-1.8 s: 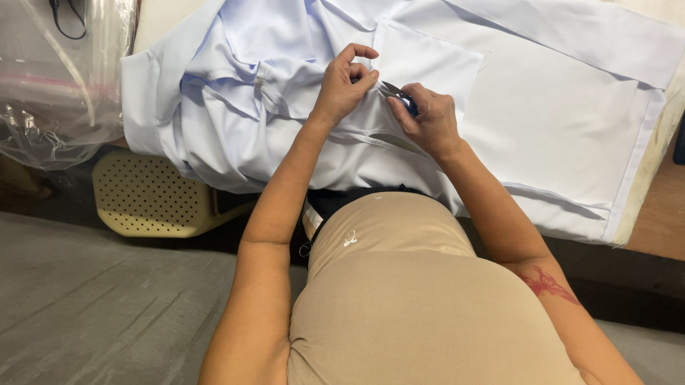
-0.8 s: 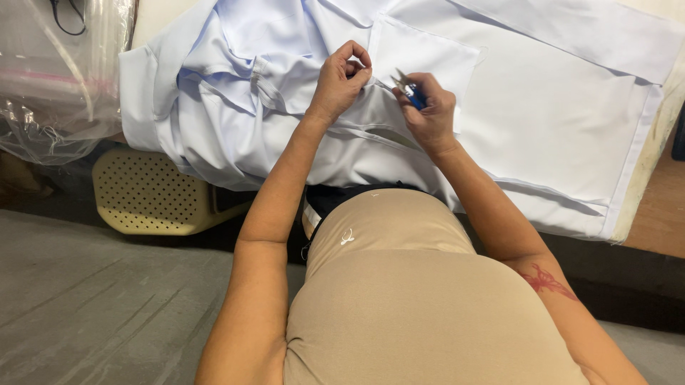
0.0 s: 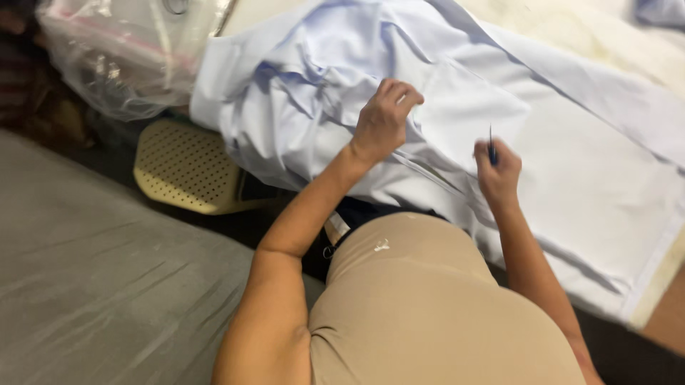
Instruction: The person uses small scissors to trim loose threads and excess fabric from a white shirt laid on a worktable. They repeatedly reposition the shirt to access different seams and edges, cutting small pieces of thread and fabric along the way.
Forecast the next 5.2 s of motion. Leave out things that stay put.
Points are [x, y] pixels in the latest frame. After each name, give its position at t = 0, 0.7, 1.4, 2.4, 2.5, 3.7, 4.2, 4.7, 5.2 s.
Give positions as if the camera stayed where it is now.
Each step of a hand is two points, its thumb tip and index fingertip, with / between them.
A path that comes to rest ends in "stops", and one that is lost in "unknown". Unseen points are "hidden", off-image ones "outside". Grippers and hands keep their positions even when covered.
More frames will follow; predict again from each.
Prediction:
small blue-handled thread scissors: [492, 149] [486, 167] [568, 273] [617, 278] [642, 268] [658, 155] [575, 165] [574, 164] [564, 157]
white shirt with patch pockets: [433, 139] [445, 157] [464, 187] [475, 173] [487, 166] [513, 171] [530, 171] [522, 171] [508, 159]
left hand: [395, 110]/[409, 98] [337, 123]/[348, 108] [439, 213]/[467, 185] [468, 204]/[501, 171] [477, 197]/[507, 169] [565, 146]/[585, 142] [571, 153]/[600, 142] [557, 167]/[586, 160] [551, 116]/[600, 64]
right hand: [480, 142]/[479, 157] [482, 164]/[480, 169] [559, 282]/[568, 281] [620, 283]/[626, 284] [635, 270]/[641, 273] [655, 156]/[626, 160] [589, 160]/[563, 175] [583, 164]/[562, 182] [547, 156]/[549, 155]

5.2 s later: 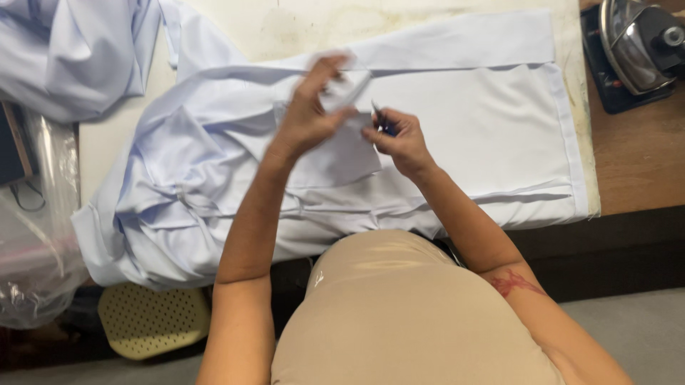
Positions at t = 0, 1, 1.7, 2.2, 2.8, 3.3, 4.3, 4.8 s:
small blue-handled thread scissors: [382, 121] [358, 149] [349, 107] [339, 125] [366, 118] [380, 117] [396, 77] [386, 127]
white shirt with patch pockets: [342, 155] [349, 161] [354, 156] [355, 159] [352, 164] [359, 158] stops
left hand: [342, 104]/[328, 53] [333, 144]/[338, 134] [326, 132]/[333, 129] [321, 130]/[327, 119] [300, 100]/[294, 86] [314, 88]/[309, 69] [361, 122]/[370, 107] [361, 133]/[371, 112]
right hand: [368, 130]/[372, 127] [349, 161]/[338, 144] [331, 116]/[330, 116] [332, 130]/[349, 119] [338, 137]/[356, 118] [361, 123]/[362, 122] [398, 83]/[387, 100] [385, 117]/[385, 137]

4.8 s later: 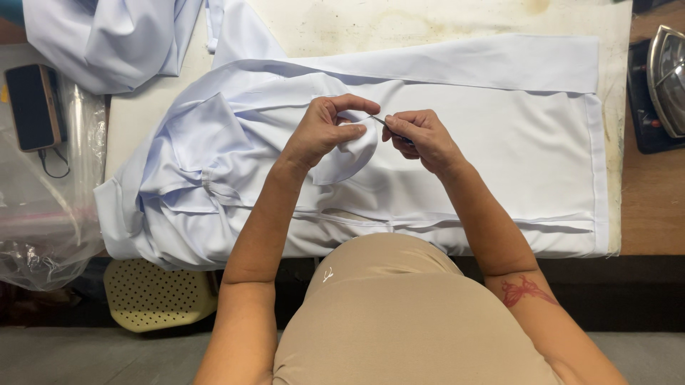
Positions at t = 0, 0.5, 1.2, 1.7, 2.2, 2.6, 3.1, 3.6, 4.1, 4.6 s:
small blue-handled thread scissors: [390, 128] [380, 129] [403, 139] [566, 190] [597, 132] [432, 127] [443, 82] [462, 68] hidden hidden
white shirt with patch pockets: [362, 155] [353, 159] [361, 163] [363, 159] [374, 155] [389, 144] [367, 126] [361, 131] [365, 133] [382, 150]
left hand: [364, 131]/[376, 112] [360, 144]/[377, 126] [368, 160]/[380, 115] [369, 211]/[370, 169] [263, 193]/[232, 154] [189, 127]/[186, 122] [154, 3]/outside [232, 136]/[220, 101] [162, 86]/[163, 59] [295, 141]/[293, 108]
right hand: [390, 118]/[388, 139] [386, 125]/[392, 144] [413, 142]/[414, 150] [561, 199]/[572, 189] [583, 150]/[584, 139] [433, 136]/[430, 119] [443, 95]/[448, 72] [459, 80]/[463, 56] [471, 95]/[476, 53] [479, 127]/[485, 95]

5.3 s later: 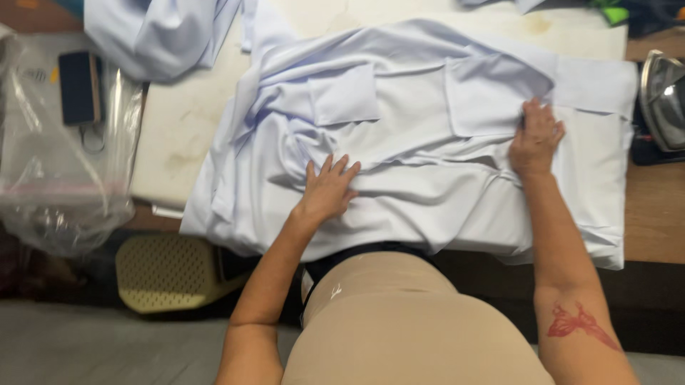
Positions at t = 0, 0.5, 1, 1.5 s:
small blue-handled thread scissors: hidden [389, 110] [400, 110] [421, 73]
left hand: [352, 189]/[357, 160] [350, 117]/[344, 114] [336, 123]/[328, 115] [305, 151]/[310, 143]
right hand: [521, 127]/[527, 104] [379, 104]/[378, 92] [385, 111]/[395, 109] [399, 83]/[411, 81]

